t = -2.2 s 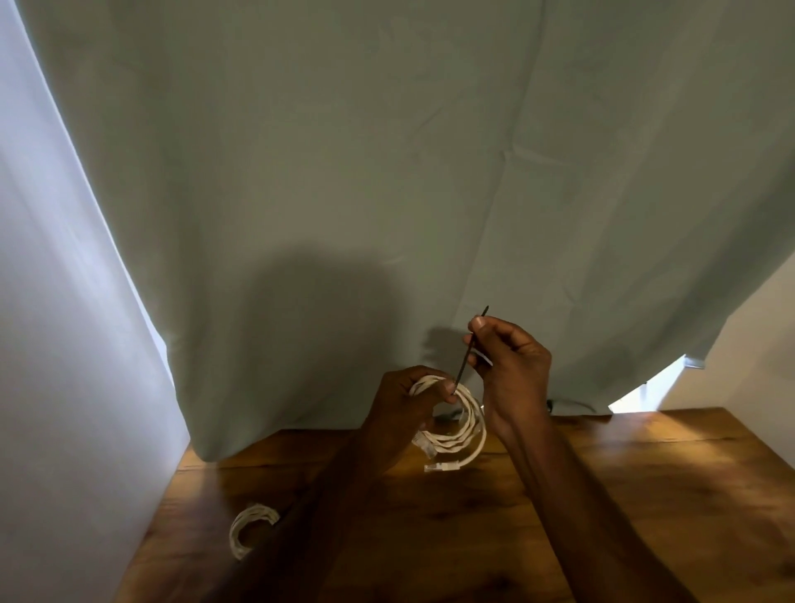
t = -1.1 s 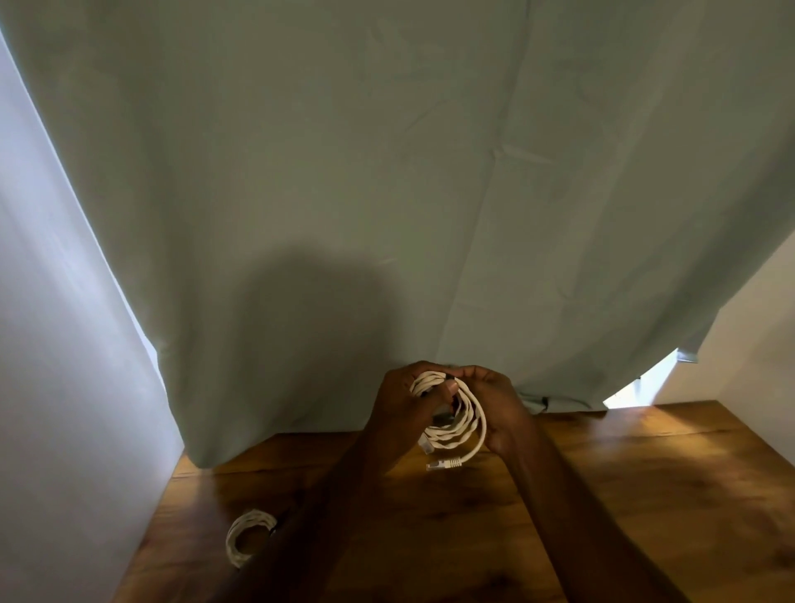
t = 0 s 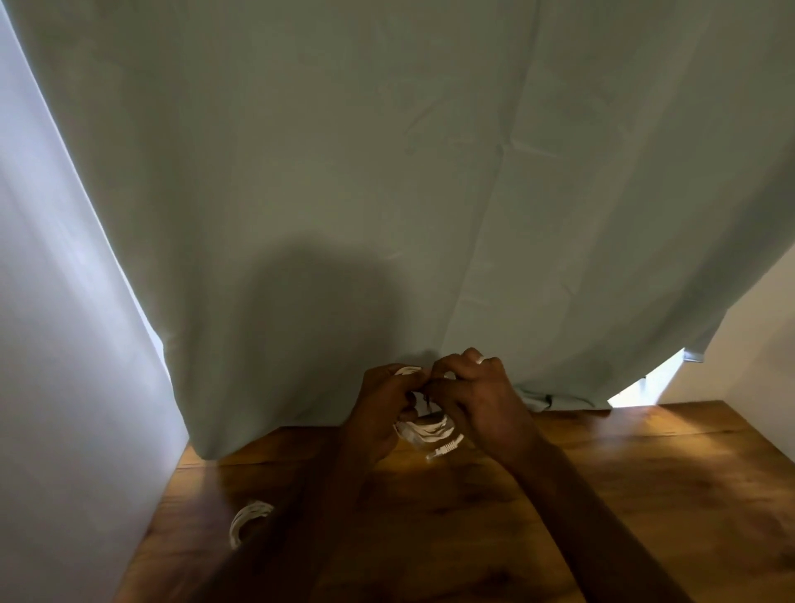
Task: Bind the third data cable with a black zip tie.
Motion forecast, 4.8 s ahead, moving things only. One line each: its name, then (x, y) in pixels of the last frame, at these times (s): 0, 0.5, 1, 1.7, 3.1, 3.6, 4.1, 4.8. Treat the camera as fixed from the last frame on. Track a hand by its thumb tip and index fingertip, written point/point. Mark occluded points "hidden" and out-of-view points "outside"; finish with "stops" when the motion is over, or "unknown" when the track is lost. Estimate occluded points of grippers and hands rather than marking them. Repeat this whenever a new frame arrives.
coiled white data cable: (429, 410) (442, 406) (447, 411) (445, 407) (444, 408) (437, 409) (442, 407) (446, 419)
black zip tie: (443, 384) (447, 375) (455, 379) (452, 382) (449, 378) (445, 376) (446, 376) (458, 394)
left hand: (428, 374)/(431, 381) (442, 372)/(446, 377) (444, 381)/(444, 374) (443, 373)/(445, 368) (443, 373)/(446, 369) (441, 374)/(442, 366) (441, 374)/(443, 369) (453, 391)/(428, 351)
right hand: (434, 388)/(421, 393) (455, 366)/(453, 353) (459, 357)/(457, 346) (459, 376)/(448, 376) (448, 379)/(451, 374) (459, 387)/(450, 389) (448, 377)/(455, 371) (439, 376)/(439, 377)

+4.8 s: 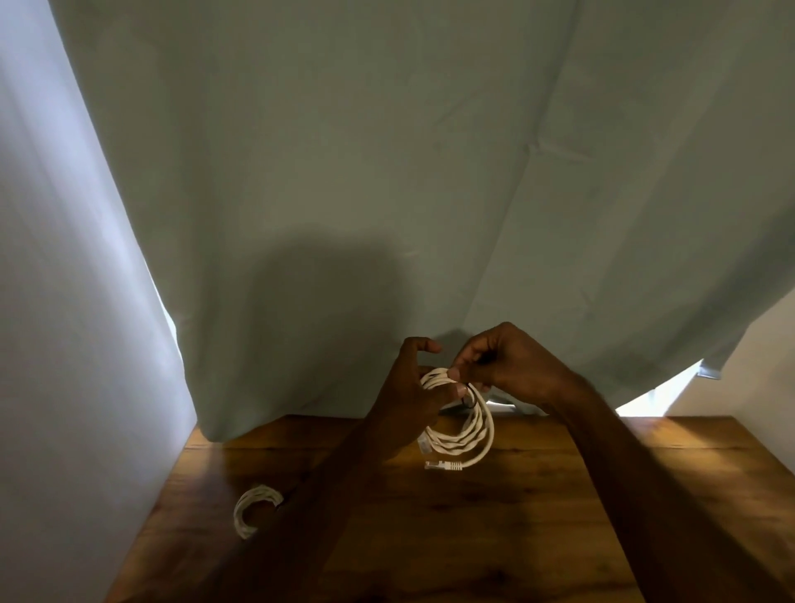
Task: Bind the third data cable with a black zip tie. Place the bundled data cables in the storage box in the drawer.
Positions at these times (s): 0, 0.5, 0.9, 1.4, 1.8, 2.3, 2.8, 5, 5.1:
coiled white data cable: (455, 415) (453, 416) (438, 445) (357, 538) (307, 587) (330, 579) stops
black zip tie: (468, 390) (463, 380) (448, 399) (365, 503) (358, 527) (350, 555) hidden (347, 553) (347, 553)
small coiled white data cable: (257, 510) (257, 510) (257, 510) (257, 510) (257, 510) (260, 517) (263, 515) outside outside
coiled white data cable: hidden hidden hidden (290, 526) (290, 526) (290, 526) (293, 522) outside outside
left hand: (464, 387)/(441, 347) (463, 389)/(451, 366) (448, 416)/(445, 409) (354, 507)/(355, 510) (288, 564)/(274, 560) (258, 514)/(245, 502) (249, 518)/(229, 512) outside outside
right hand: (450, 371)/(451, 373) (453, 355)/(456, 373) (444, 363)/(442, 378) (364, 520)/(359, 503) (328, 564)/(327, 552) (351, 552)/(352, 559) (316, 509)/(338, 506) outside outside

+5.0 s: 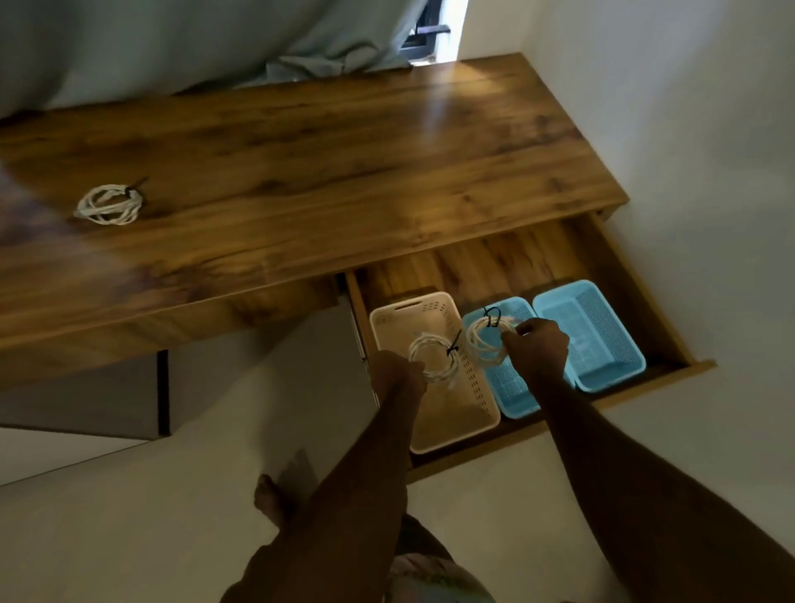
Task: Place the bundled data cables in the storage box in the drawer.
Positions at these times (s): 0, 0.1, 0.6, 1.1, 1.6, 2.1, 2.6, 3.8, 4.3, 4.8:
coiled white data cable: (109, 205) (109, 205) (109, 205) (109, 205) (109, 205) (109, 205) (108, 203) (279, 225) (536, 293) (595, 333)
black zip tie: (130, 191) (130, 191) (130, 191) (130, 191) (130, 191) (130, 191) (130, 189) (283, 203) (544, 272) (609, 316)
small coiled white data cable: (432, 358) (434, 362) (436, 382) stops
coiled white data cable: (491, 338) (500, 341) (507, 356) (507, 353) hidden hidden hidden hidden (507, 354) (507, 354)
left hand: (431, 363)/(404, 365) (427, 366)/(396, 366) (415, 376)/(401, 371) (422, 349)/(395, 344) (274, 233)/(274, 248) (74, 212)/(78, 218) (64, 215)/(71, 221) (224, 215)/(232, 239) (485, 304)/(488, 317) (557, 340)/(548, 357)
right hand: (506, 335)/(511, 338) (515, 339)/(518, 342) (514, 344)/(525, 351) (523, 342)/(529, 337) (336, 222)/(336, 231) (130, 191)/(129, 198) (106, 197)/(147, 198) (299, 212)/(300, 207) (562, 289)/(563, 287) (618, 332)/(624, 332)

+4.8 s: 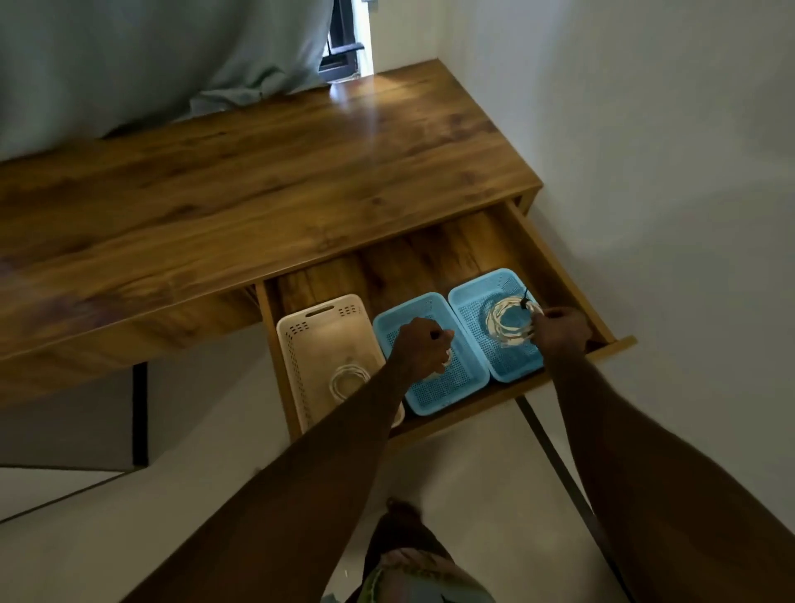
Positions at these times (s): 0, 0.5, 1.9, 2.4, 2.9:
coiled white data cable: (511, 321) (493, 323) (449, 254) hidden hidden
black zip tie: (524, 302) (506, 310) (456, 245) hidden hidden
wooden drawer: (472, 407) (472, 407) (425, 319) (403, 269) (399, 251)
left hand: (450, 330)/(445, 349) (439, 351)/(439, 365) (402, 371)/(391, 317) (380, 325)/(362, 276) (356, 297)/(352, 260)
right hand: (532, 317)/(540, 317) (509, 341)/(512, 331) (442, 352)/(429, 309) (407, 302)/(400, 258) (386, 289)/(383, 252)

